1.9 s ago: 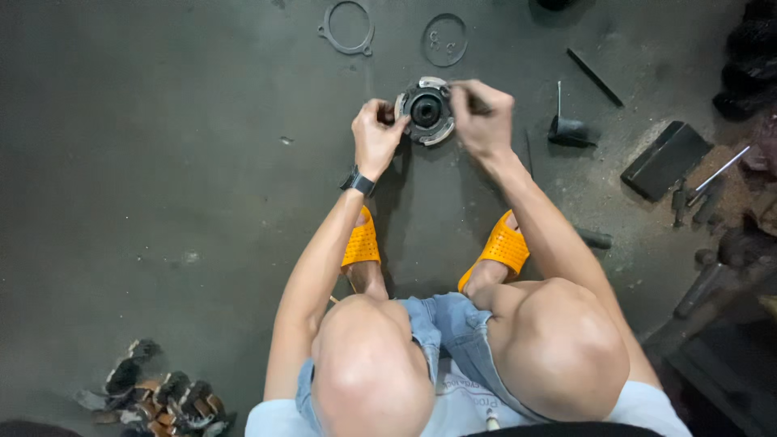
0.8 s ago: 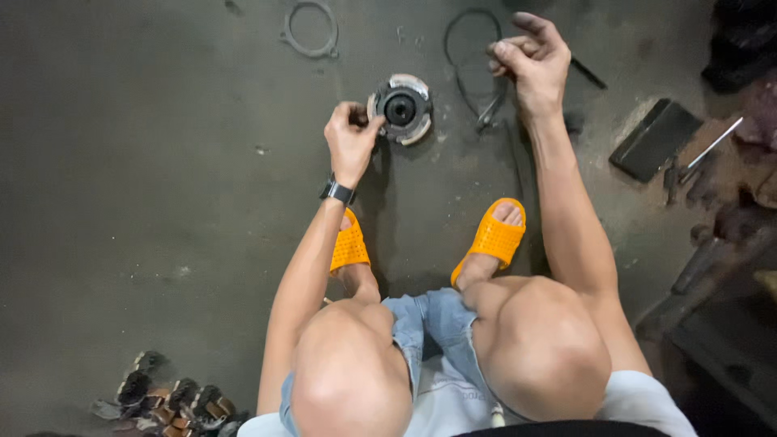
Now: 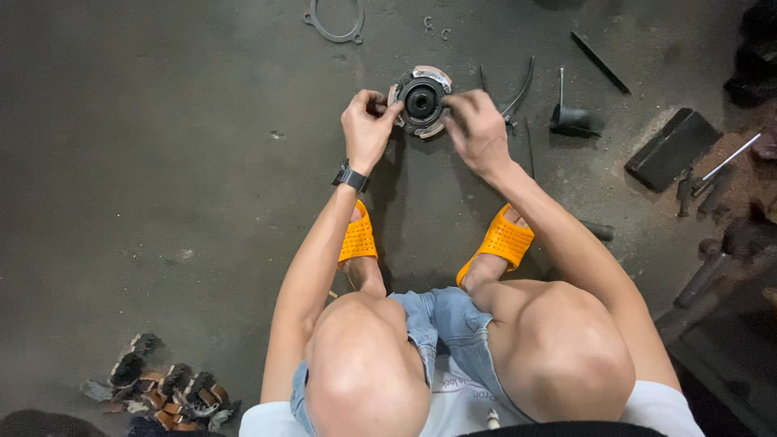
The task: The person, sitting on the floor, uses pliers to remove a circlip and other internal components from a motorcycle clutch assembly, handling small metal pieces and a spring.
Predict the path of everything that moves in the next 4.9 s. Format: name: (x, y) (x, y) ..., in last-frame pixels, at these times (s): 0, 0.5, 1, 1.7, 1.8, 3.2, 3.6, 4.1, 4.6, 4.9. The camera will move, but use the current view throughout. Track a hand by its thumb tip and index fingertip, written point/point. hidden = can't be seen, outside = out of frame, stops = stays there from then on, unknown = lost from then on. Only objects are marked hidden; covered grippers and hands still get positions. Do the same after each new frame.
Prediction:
metal ring plate with three tabs: (336, 16) (336, 16) (341, 21) (423, 119) (427, 115) (424, 104) stops
metal pliers: (509, 102) (509, 102) (509, 102) (509, 102) (509, 102) (515, 98) (596, 118) (513, 126) (440, 117) (442, 117)
small metal circlip: (427, 21) (427, 21) (427, 21) (427, 21) (427, 21) (427, 21) (414, 36) (393, 59) (420, 90) (424, 97)
left hand: (399, 104)/(384, 102) (397, 101)/(384, 102) (319, 10)/outside (406, 121)/(403, 118) (412, 124)/(409, 123) (410, 37)/(403, 29) (423, 26)/(424, 9) (393, 54)/(388, 50) (416, 94)/(414, 90) (422, 99)/(421, 97)
right hand: (445, 114)/(444, 99) (448, 103)/(460, 88) (499, 166)/(498, 157) (444, 135)/(439, 136) (450, 125)/(448, 131) (488, 125)/(525, 106) (619, 110)/(611, 104) (481, 126)/(476, 94) (433, 119)/(433, 144) (433, 118)/(443, 145)

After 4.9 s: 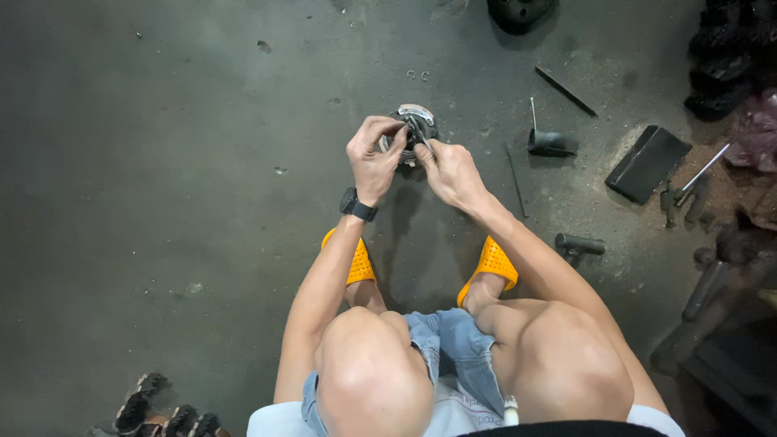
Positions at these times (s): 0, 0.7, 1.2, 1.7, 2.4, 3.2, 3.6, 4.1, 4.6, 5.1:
metal ring plate with three tabs: (410, 134) (410, 134) (410, 134) (426, 136) stops
metal pliers: (422, 138) (421, 141) (477, 152) (451, 199) (444, 185) stops
small metal circlip: (407, 124) (407, 128) hidden hidden hidden hidden (372, 132) (410, 150) hidden hidden
left hand: (405, 126)/(404, 124) (407, 132)/(407, 130) (372, 142)/(363, 130) (434, 146)/(418, 149) (432, 150)/(420, 150) (353, 119)/(350, 118) (366, 135)/(363, 135) (405, 160)/(409, 156) (422, 155)/(419, 157) (429, 157)/(424, 153)
right hand: (418, 143)/(430, 167) (422, 142)/(431, 171) (465, 171)/(455, 175) (450, 205)/(447, 211) (440, 187)/(443, 199) (437, 190)/(448, 202) (438, 188)/(443, 200) stops

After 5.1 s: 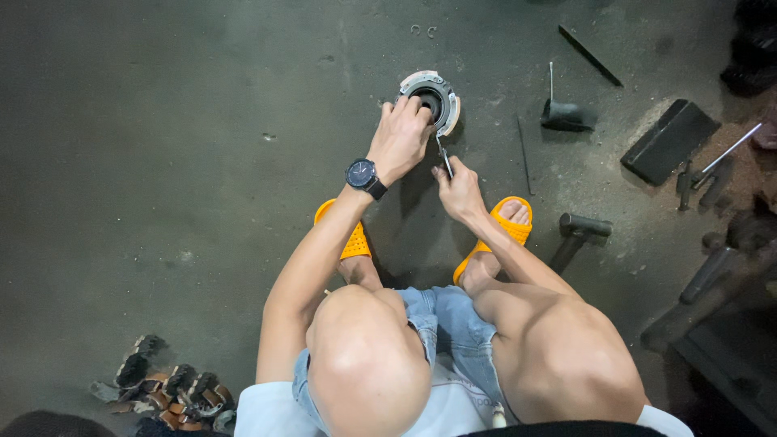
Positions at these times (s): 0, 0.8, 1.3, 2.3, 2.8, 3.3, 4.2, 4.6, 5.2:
metal pliers: (446, 159) (445, 164) (443, 155) (436, 140) (442, 145) (496, 181) (439, 109) (433, 114) (442, 108)
small metal circlip: (415, 29) (415, 29) (415, 29) (415, 29) (415, 29) (415, 47) (415, 88) (413, 93) (385, 70)
left hand: (431, 129)/(426, 124) (422, 138)/(427, 133) (420, 134)/(425, 125) (411, 132)/(417, 130) (413, 134)/(417, 133) (413, 26)/(411, 14) (413, 92)/(410, 88) (412, 100)/(413, 96) (400, 84)/(399, 84)
right hand: (441, 167)/(441, 174) (445, 176)/(449, 185) (439, 146)/(443, 159) (432, 138)/(441, 167) (443, 137)/(455, 155) (485, 202)/(479, 209) (438, 120)/(437, 144) (428, 126)/(439, 144) (442, 119)/(443, 149)

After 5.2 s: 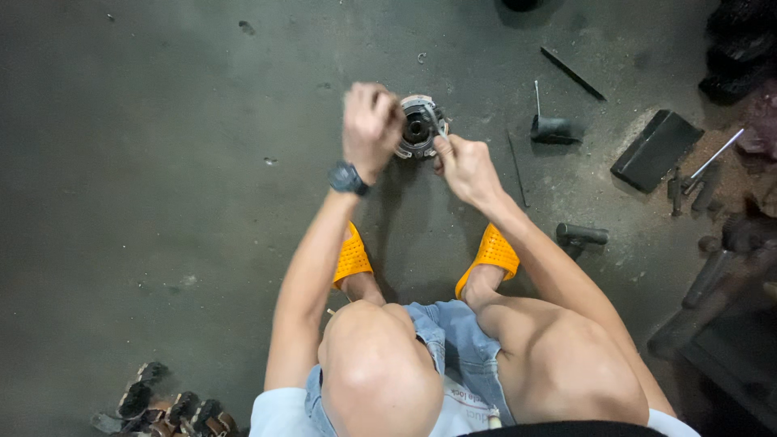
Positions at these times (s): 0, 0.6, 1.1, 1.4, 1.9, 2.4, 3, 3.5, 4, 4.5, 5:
metal pliers: (436, 127) (473, 163) (464, 173) (455, 187) (447, 178) (445, 172) stops
small metal circlip: (380, 95) (359, 79) (359, 79) (359, 79) (359, 79) (359, 79) (359, 79) (375, 86) (433, 135) hidden hidden
left hand: (395, 107)/(394, 107) (417, 147)/(451, 108) (406, 144)/(387, 148) (426, 141)/(411, 149) (426, 141)/(415, 147) (429, 138)/(419, 144) (358, 104)/(357, 103) (370, 89)/(370, 87) (429, 137)/(435, 136) (432, 139)/(429, 141) (428, 153)/(430, 143)
right hand: (436, 137)/(439, 166) (476, 171)/(460, 179) (461, 185)/(455, 201) (456, 198)/(457, 206) (448, 188)/(446, 192) (440, 184)/(446, 179) stops

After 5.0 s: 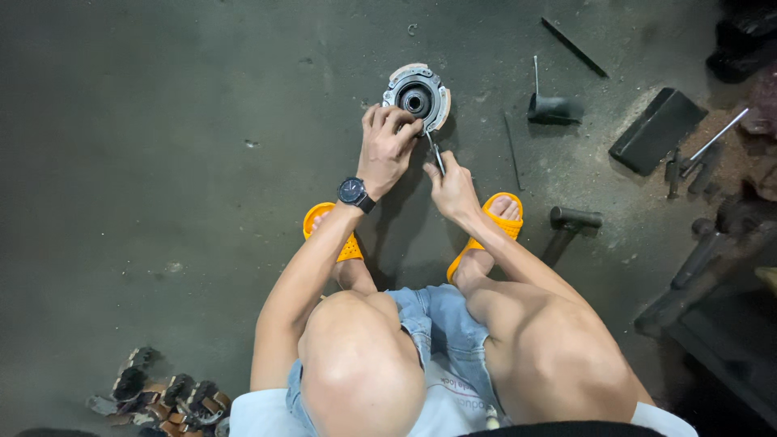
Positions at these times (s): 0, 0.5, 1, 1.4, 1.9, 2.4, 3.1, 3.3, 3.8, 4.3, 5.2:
round three-shoe clutch assembly: (416, 100) (411, 101) (404, 98) (401, 98) (404, 95) (405, 98) (414, 107) stops
metal ring plate with three tabs: (416, 101) (411, 102) (404, 99) (401, 99) (404, 96) (405, 100) (414, 107) stops
metal pliers: (437, 154) (441, 160) (434, 150) (434, 147) (431, 139) (433, 144) (481, 179) (473, 167) (416, 114) (410, 115) (506, 131)
small metal circlip: (412, 29) (412, 29) (412, 29) (412, 29) (412, 29) (412, 29) (404, 58) (401, 67) (394, 94) (393, 99) hidden
left hand: (418, 136)/(420, 125) (410, 139)/(411, 130) (398, 137)/(406, 131) (398, 137)/(405, 131) (396, 136)/(410, 128) (398, 138)/(410, 132) (394, 23)/(405, 20) (407, 36)/(414, 37) (390, 95)/(386, 86) (393, 105)/(392, 101) (345, 77)/(335, 45)
right hand: (430, 162)/(435, 168) (439, 152)/(441, 165) (426, 143)/(437, 165) (425, 141)/(435, 167) (420, 139)/(444, 158) (430, 143)/(440, 169) (472, 191)/(463, 198) (470, 177)/(457, 181) (422, 122)/(418, 150) (412, 122)/(421, 142) (491, 144)/(484, 146)

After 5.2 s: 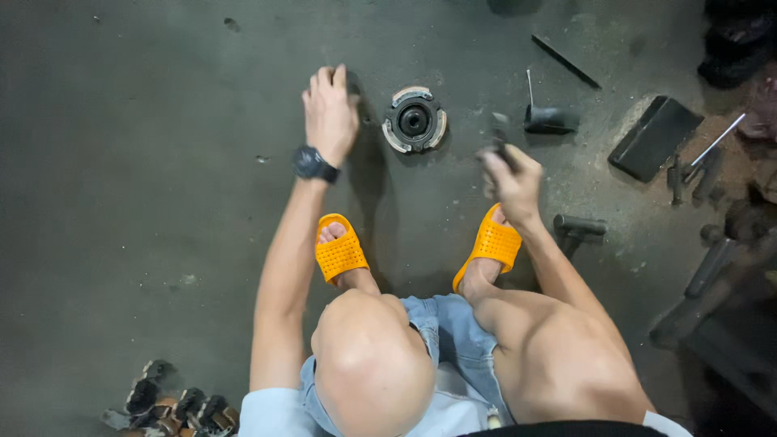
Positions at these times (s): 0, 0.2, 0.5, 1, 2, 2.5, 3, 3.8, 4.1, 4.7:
round three-shoe clutch assembly: (414, 120) (421, 122) (422, 108) (425, 100) (433, 102) stops
metal ring plate with three tabs: (414, 120) (417, 116) (422, 109) (425, 100) (433, 104) stops
metal pliers: (500, 143) (506, 160) (460, 184) (458, 180) (446, 155) stops
left hand: (351, 97)/(342, 68) (453, 147)/(413, 85) (375, 126)/(417, 78) (418, 115)/(391, 124) (424, 125)/(421, 131) (423, 124)/(420, 131) (343, 100)/(343, 99) (429, 115)/(432, 115) (434, 125)/(427, 123) (432, 125)/(426, 124)
right hand: (487, 156)/(480, 158) (488, 181)/(484, 180) (458, 194)/(445, 198) (458, 191)/(455, 203) (445, 163)/(444, 173) stops

